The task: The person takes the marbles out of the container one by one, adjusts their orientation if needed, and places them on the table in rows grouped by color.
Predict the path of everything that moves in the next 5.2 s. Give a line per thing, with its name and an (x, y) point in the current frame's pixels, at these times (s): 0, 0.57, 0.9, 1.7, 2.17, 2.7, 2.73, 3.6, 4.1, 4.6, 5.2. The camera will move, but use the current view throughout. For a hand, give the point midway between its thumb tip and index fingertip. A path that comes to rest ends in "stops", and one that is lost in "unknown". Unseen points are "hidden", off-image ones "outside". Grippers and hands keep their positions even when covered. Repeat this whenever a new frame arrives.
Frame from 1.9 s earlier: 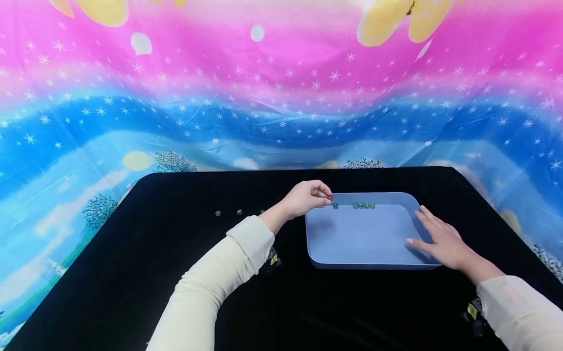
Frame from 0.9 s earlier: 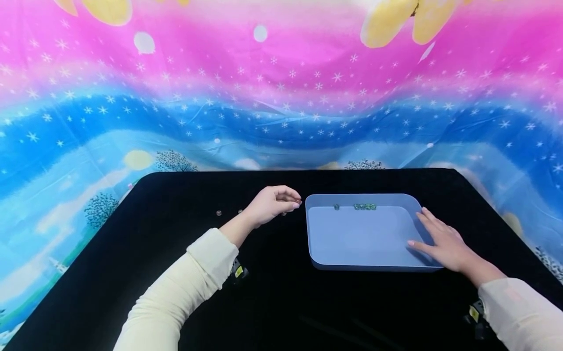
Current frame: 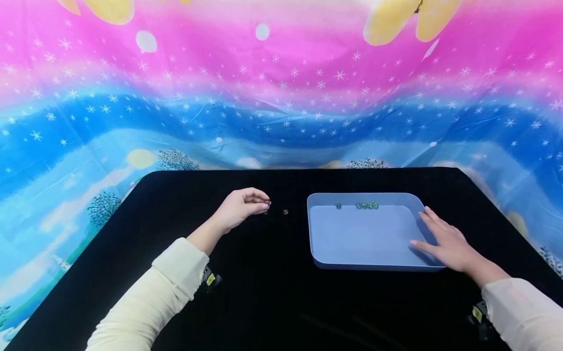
red glass marble: (268, 203) (259, 207) (245, 208) (218, 209) (208, 209) (200, 209) stops
left hand: (270, 204) (260, 208) (246, 209) (219, 209) (210, 209) (202, 210) (202, 210) (203, 212) (201, 212) (202, 210) (209, 203)

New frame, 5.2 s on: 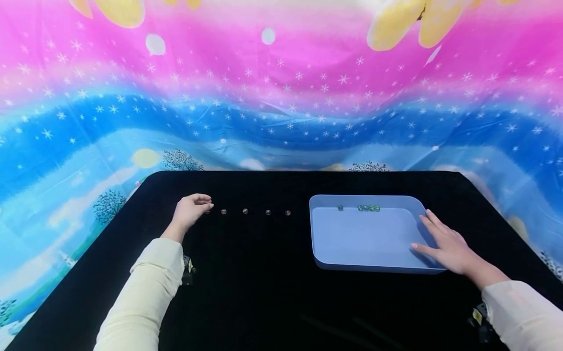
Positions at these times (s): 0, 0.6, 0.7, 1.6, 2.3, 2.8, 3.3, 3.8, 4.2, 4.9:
left hand: (213, 202) (234, 195) (239, 195) (272, 197) (297, 198) (312, 200) (328, 203) (340, 204) (345, 204) (345, 204)

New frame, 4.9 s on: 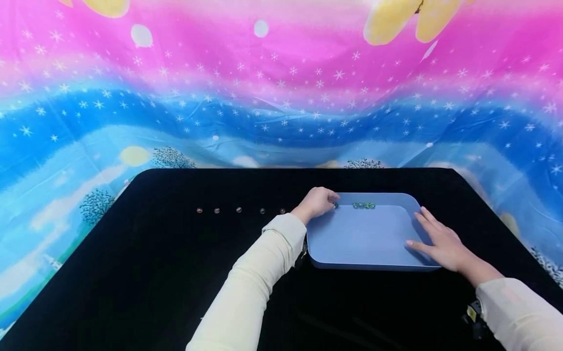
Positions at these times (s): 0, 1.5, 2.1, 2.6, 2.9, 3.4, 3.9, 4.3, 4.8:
green glass marble: (335, 206) (335, 206) (338, 205) (337, 205) (331, 204) (313, 204) (297, 207) (289, 216) (285, 226)
left hand: (340, 202) (339, 207) (342, 204) (341, 205) (335, 205) (318, 204) (302, 208) (293, 216) (289, 228)

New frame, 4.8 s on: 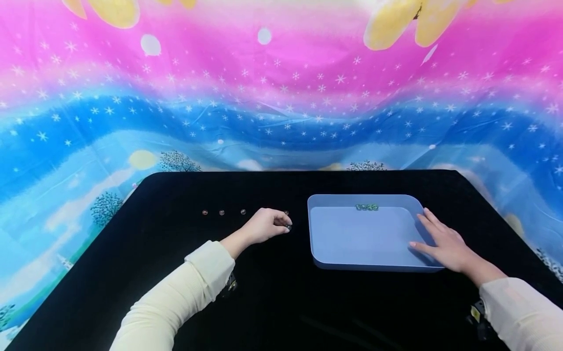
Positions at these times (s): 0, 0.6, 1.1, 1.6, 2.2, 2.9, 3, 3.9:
green glass marble: (289, 227) (286, 237) stops
left hand: (292, 229) (290, 239) (290, 240) (289, 241) (290, 235) (309, 220) (313, 219) (343, 208)

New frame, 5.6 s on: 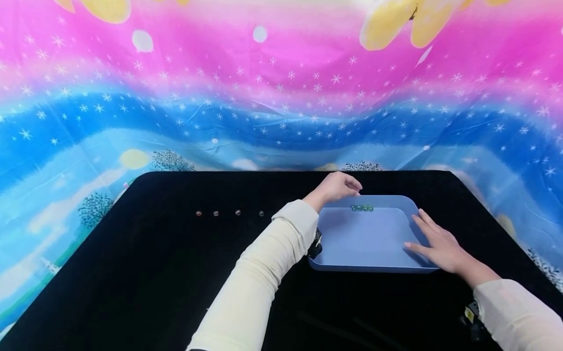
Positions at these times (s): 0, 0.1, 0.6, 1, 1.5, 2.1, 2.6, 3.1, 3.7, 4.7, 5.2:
green glass marble: (354, 208) (354, 208) (354, 208) (354, 208) (354, 208) (355, 207) (354, 208) (354, 206) (353, 197) (340, 196) (320, 197)
left hand: (364, 193) (364, 195) (360, 201) (358, 205) (360, 206) (360, 208) (358, 210) (357, 210) (357, 196) (345, 198) (325, 199)

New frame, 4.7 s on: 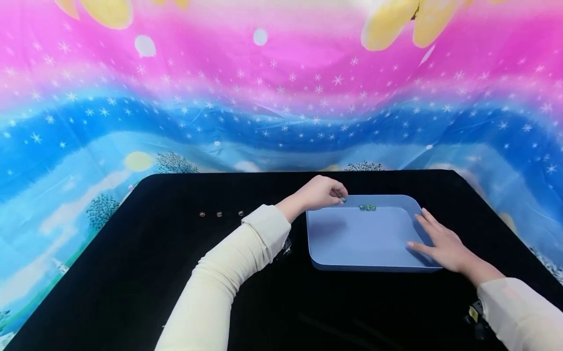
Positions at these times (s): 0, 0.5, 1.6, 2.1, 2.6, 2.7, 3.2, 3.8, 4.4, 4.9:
green glass marble: (344, 199) (324, 200) (273, 219) (261, 235) (260, 240) stops
left hand: (348, 201) (328, 202) (276, 220) (266, 236) (265, 241) (265, 242) (267, 241) (264, 237) (277, 218) (301, 216)

